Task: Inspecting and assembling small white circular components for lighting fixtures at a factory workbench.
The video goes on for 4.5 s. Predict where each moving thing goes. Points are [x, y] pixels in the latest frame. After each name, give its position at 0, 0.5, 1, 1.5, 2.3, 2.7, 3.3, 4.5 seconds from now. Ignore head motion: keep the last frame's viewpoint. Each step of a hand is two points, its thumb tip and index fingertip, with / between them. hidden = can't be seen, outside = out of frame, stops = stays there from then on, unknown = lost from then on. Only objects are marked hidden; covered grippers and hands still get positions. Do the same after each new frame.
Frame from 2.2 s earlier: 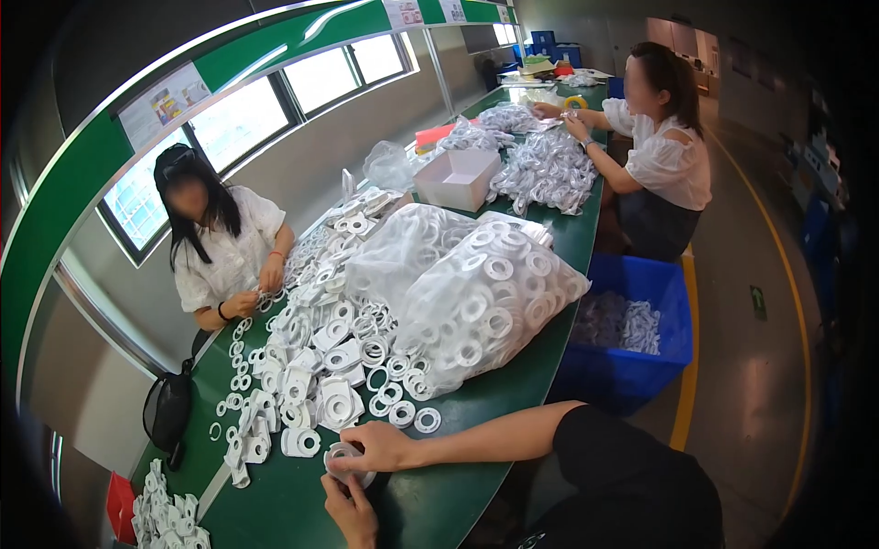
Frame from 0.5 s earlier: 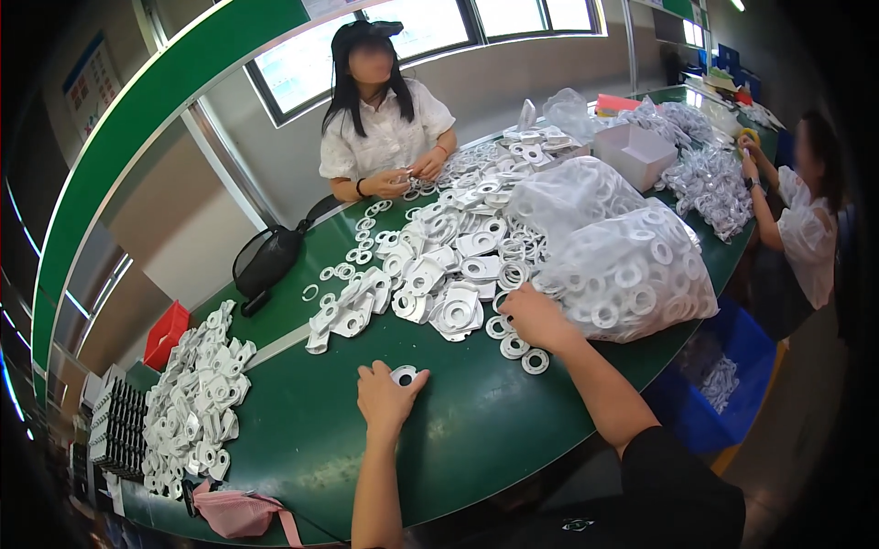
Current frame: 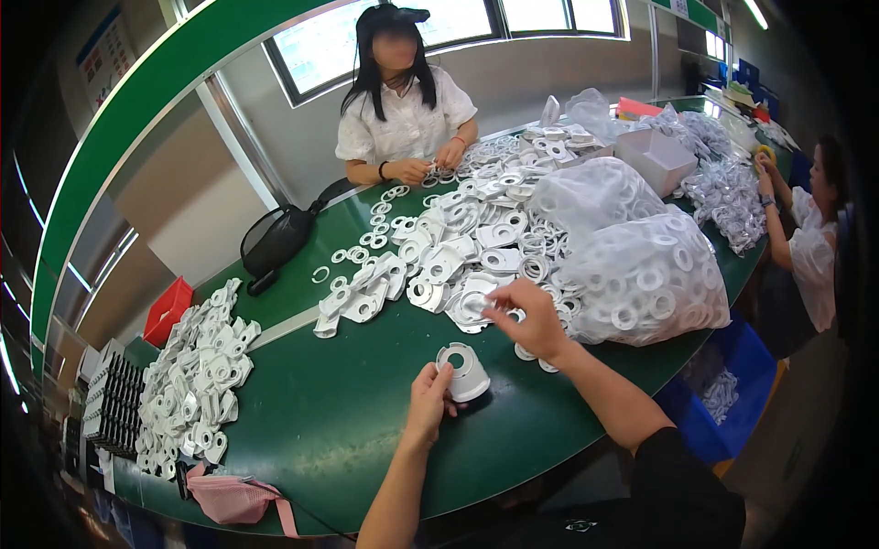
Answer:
white plastic housing plate: [464, 372] [456, 377] [467, 370] [466, 379] [465, 402] [446, 363] [459, 377] [450, 371]
thin white plastic ring: [494, 307] [448, 363] [466, 358] [467, 366] [468, 390] [433, 355] [458, 374] [447, 365]
left hand: [448, 365]/[456, 372] [430, 362]/[451, 358] [471, 387]/[465, 352] [468, 378]/[467, 356] [453, 377]/[455, 388] [440, 370]/[433, 359] [436, 370]/[448, 377] [459, 380]/[444, 363]
right hand: [491, 319]/[494, 306] [468, 365]/[467, 355] [471, 344]/[470, 343] [467, 358]/[466, 351] [463, 375]/[466, 371] [453, 349]/[450, 349] [456, 361]/[455, 358] [447, 370]/[465, 358]

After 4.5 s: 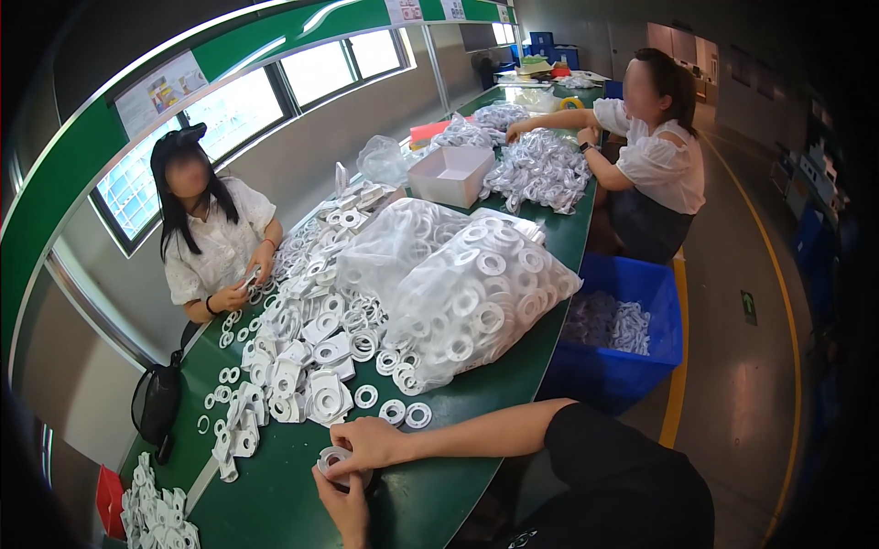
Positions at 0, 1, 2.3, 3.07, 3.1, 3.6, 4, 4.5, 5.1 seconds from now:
white plastic housing plate: hidden hidden [354, 468] [343, 467] [343, 468] [337, 467] [338, 467] [332, 462] [311, 477]
wide white plastic ring: [365, 397] [367, 397] [322, 463] [335, 458] [335, 459] [328, 458] [329, 460] [322, 456] [303, 471]
thin white plastic ring: hidden hidden hidden hidden hidden [358, 353] [363, 350] [350, 369] [339, 458]
left hand: [354, 470]/[332, 461] [197, 502]/[193, 505] [330, 464]/[341, 450] [321, 468]/[339, 454] [321, 468]/[338, 455] [324, 465]/[331, 454] [333, 465]/[335, 454] [340, 467]/[321, 452] [334, 466]/[308, 464]
right hand: [335, 468]/[347, 449] [358, 385]/[353, 373] [352, 460]/[336, 451] [366, 341]/[368, 337] [367, 338]/[369, 335] [359, 348]/[353, 346] [364, 349]/[362, 345] [353, 366]/[343, 365] [339, 450]/[339, 442]

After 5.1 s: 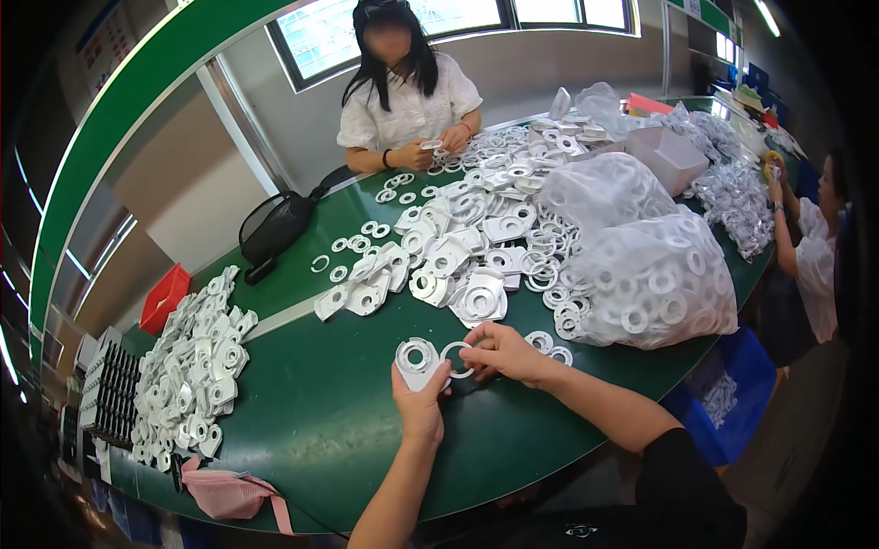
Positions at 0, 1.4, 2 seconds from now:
white plastic housing plate: [419, 365] [482, 385] [485, 390]
wide white plastic ring: [415, 355] [482, 370] [487, 379]
thin white plastic ring: [457, 360] [481, 369] [488, 378]
left hand: [451, 366]/[423, 351] [483, 382]/[485, 361] [472, 369]/[472, 378]
right hand: [465, 353]/[466, 345] [478, 363]/[465, 357] [481, 362]/[484, 361]

